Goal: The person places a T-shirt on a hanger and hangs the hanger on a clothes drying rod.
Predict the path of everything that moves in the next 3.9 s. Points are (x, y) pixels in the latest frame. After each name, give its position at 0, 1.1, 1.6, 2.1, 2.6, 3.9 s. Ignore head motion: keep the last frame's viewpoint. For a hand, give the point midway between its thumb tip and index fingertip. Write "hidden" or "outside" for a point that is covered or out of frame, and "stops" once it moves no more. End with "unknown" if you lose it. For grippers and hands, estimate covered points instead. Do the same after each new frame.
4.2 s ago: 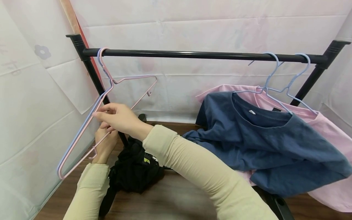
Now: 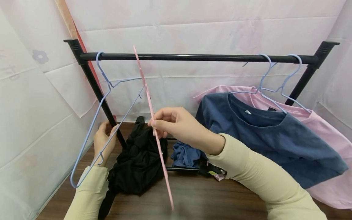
pink wire hanger: (153, 122) (183, 125) (186, 127) (185, 127) (185, 127) (184, 131)
left hand: (109, 123) (110, 123) (110, 124) (109, 123) (110, 124) (147, 122)
right hand: (145, 125) (183, 130) (189, 132) (189, 131) (189, 131) (190, 134)

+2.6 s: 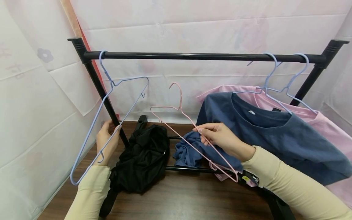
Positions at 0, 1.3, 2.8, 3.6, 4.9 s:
pink wire hanger: (187, 127) (187, 131) (183, 132) (184, 131) (196, 125)
left hand: (113, 122) (149, 121) (161, 115) (163, 114) (154, 127)
right hand: (191, 130) (192, 134) (198, 142) (203, 145) (213, 136)

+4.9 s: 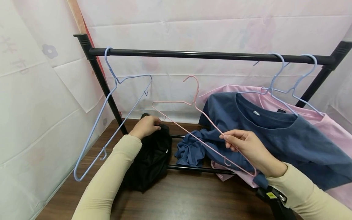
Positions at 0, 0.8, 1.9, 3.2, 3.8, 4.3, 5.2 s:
pink wire hanger: (200, 124) (204, 124) (202, 123) (200, 133) (194, 135) (194, 132) (197, 129)
left hand: (156, 126) (162, 111) (155, 118) (145, 111) (145, 108) (146, 108) (156, 110)
right hand: (217, 136) (221, 136) (223, 138) (222, 149) (216, 151) (213, 147) (213, 142)

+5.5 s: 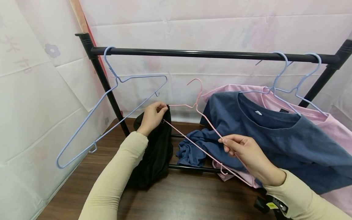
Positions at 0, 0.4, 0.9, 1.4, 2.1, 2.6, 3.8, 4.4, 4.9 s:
pink wire hanger: (199, 127) (199, 126) (197, 126) (195, 124) (194, 124) (194, 123) (190, 121) (188, 119) (187, 119)
black T-shirt: (155, 150) (159, 147) (163, 146) (167, 146) (163, 149) (163, 148) (161, 149) stops
left hand: (163, 108) (171, 108) (179, 109) (186, 110) (177, 97) (180, 104) (179, 104) stops
right hand: (215, 140) (215, 139) (213, 139) (212, 138) (212, 138) (214, 138) (220, 127) (191, 136) (171, 152)

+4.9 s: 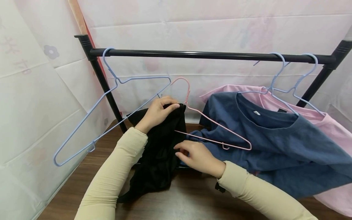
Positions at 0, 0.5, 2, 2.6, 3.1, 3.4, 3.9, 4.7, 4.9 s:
pink wire hanger: (186, 119) (187, 120) (185, 119) (183, 119) (181, 116) (181, 116) (181, 116) (177, 115) (174, 114)
black T-shirt: (158, 149) (158, 148) (157, 150) (171, 153) (177, 153) (177, 153) (177, 153) (178, 153) (180, 153)
left hand: (175, 106) (176, 107) (173, 106) (171, 105) (168, 103) (169, 103) (169, 103) (164, 101) (162, 101)
right hand: (170, 152) (162, 161) (172, 153) (198, 140) (208, 149) (206, 152) (201, 153) (215, 148) (218, 146)

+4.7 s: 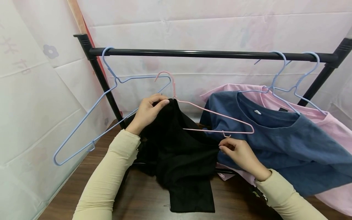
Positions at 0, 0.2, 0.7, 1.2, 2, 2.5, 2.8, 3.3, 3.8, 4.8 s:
pink wire hanger: (178, 114) (174, 114) (173, 114) (172, 114) (169, 115) (169, 115) (170, 116) (174, 117) (177, 117) (177, 118)
black T-shirt: (179, 153) (180, 153) (184, 153) (184, 153) (188, 148) (189, 146) (189, 147) (190, 148) stops
left hand: (164, 101) (162, 100) (161, 101) (160, 102) (156, 103) (156, 103) (158, 105) (161, 105) (165, 105) (165, 105)
right hand: (215, 147) (219, 146) (229, 140) (229, 140) (241, 134) (242, 129) (242, 127) (236, 126) (225, 122) (223, 122)

